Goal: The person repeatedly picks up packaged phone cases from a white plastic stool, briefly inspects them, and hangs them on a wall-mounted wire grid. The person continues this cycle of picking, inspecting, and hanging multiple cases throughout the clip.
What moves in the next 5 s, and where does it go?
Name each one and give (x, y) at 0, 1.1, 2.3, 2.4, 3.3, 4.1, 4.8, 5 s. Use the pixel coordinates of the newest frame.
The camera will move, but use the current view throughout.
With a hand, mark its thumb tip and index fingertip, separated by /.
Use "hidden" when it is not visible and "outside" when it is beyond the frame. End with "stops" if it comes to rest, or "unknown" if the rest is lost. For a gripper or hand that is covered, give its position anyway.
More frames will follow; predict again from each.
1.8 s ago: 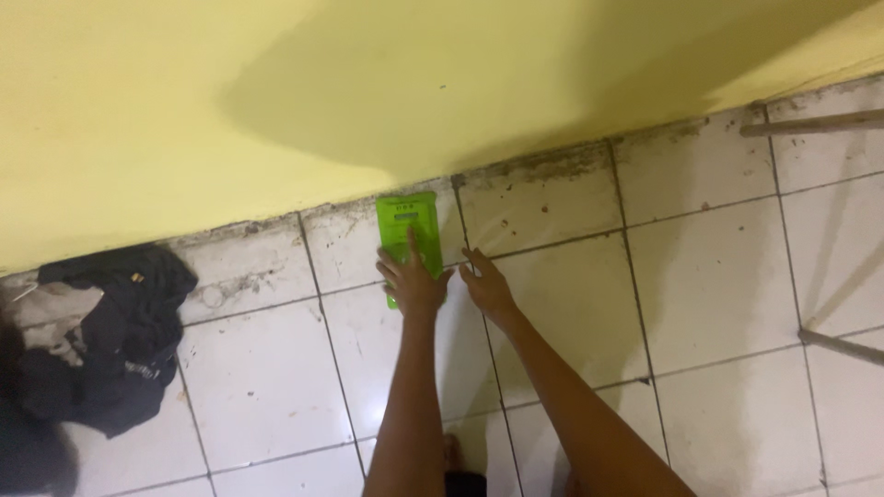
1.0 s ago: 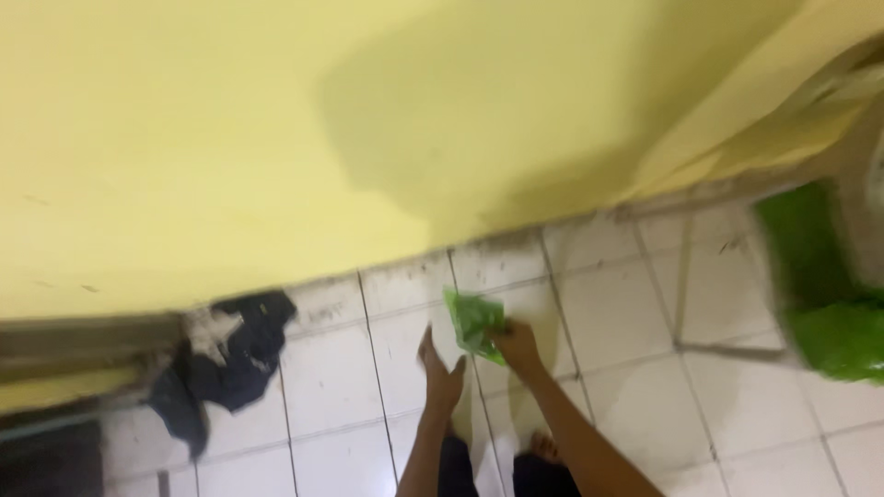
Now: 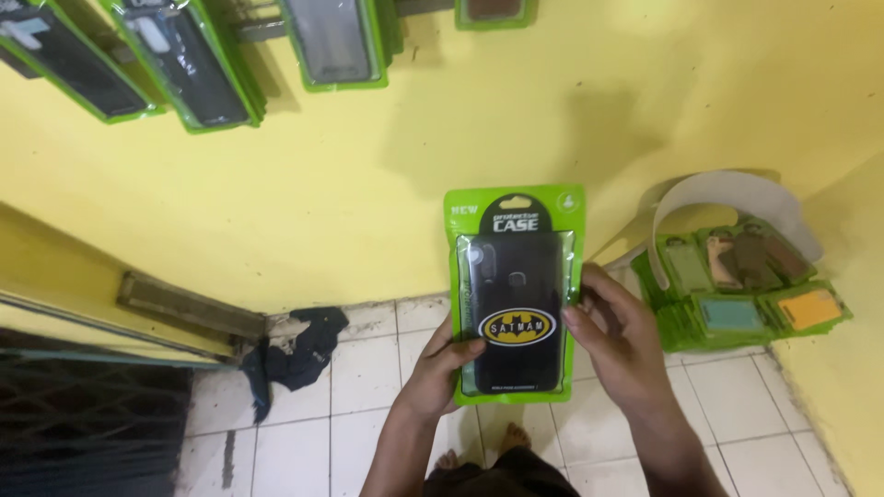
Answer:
packaged black Batman phone case: (514, 295) (469, 156) outside outside hidden hidden hidden hidden
packaged orange phone case: (809, 306) (809, 306) (809, 306) (809, 306) (809, 306) (809, 306) (852, 321) (803, 341)
left hand: (482, 344)/(487, 298) (435, 232)/(382, 147) (492, 161)/(476, 104) (524, 205)/(519, 163) (791, 331)/(778, 285) (855, 354)/(845, 302) outside/(805, 306) (824, 333)/(793, 330)
right hand: (566, 310)/(559, 272) (508, 176)/(510, 153) (547, 142)/(563, 101) (574, 218)/(587, 195) (874, 369)/(865, 367) outside/(873, 377) (876, 331)/(850, 322) (831, 327)/(800, 326)

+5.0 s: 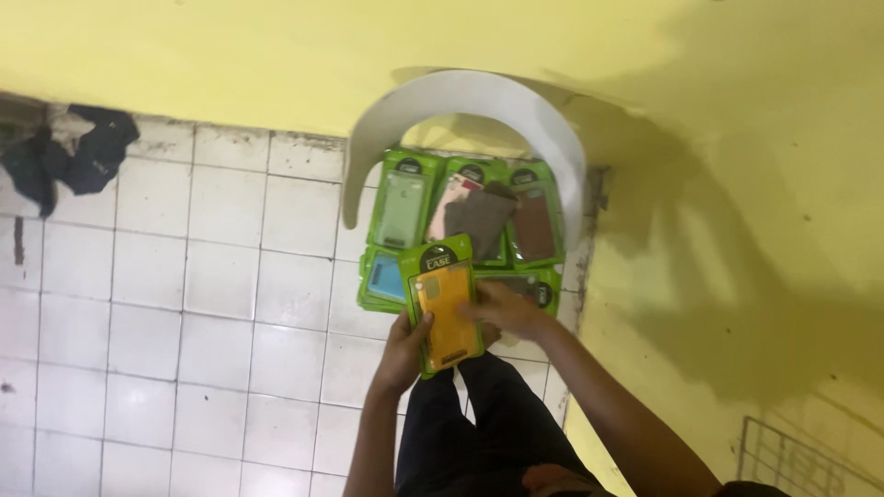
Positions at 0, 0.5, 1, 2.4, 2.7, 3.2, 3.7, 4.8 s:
packaged orange phone case: (443, 306) (374, 333) (354, 346) (182, 378) (283, 352) (277, 381) (262, 366) (271, 376)
dark gray-brown cloth: (479, 217) (475, 194) (415, 267) (240, 420) (164, 492) (101, 470) (296, 425) (182, 403)
left hand: (430, 313)/(430, 295) (349, 341)/(360, 320) (311, 355)/(343, 332) (95, 440)/(142, 381) (235, 410)/(227, 352) (185, 436)/(248, 361) (149, 448)/(157, 363) (219, 429)/(261, 372)
right hand: (466, 305)/(456, 291) (467, 214)/(504, 198) (429, 283)/(419, 279) (279, 439)/(266, 409) outside/(191, 458) outside/(116, 432) (306, 449)/(310, 422) (215, 459)/(184, 405)

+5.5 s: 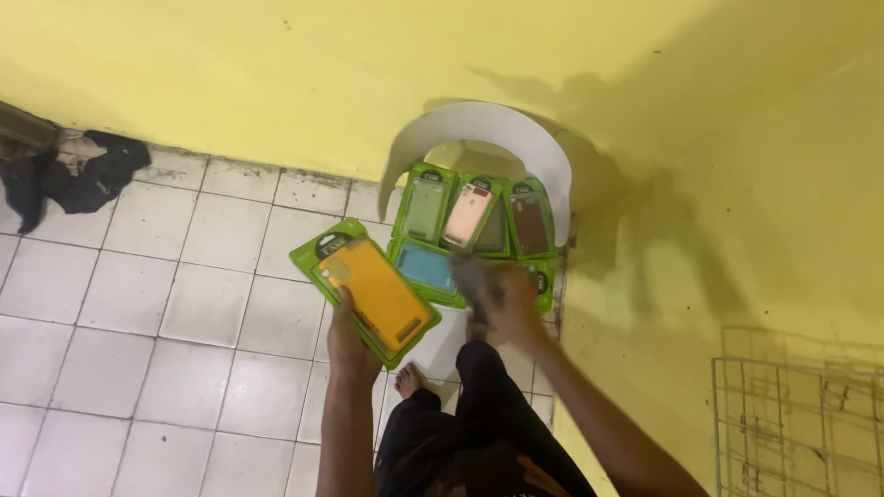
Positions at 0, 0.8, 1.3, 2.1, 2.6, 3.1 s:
packaged orange phone case: (367, 291) (395, 291) (324, 283) outside outside outside
dark gray-brown cloth: (474, 280) (473, 246) (481, 217) stops
left hand: (342, 289)/(368, 274) (372, 293)/(381, 280) (295, 293)/(305, 274) outside outside unknown
right hand: (481, 288)/(489, 275) (485, 254)/(495, 234) (362, 214)/(351, 215) outside outside unknown

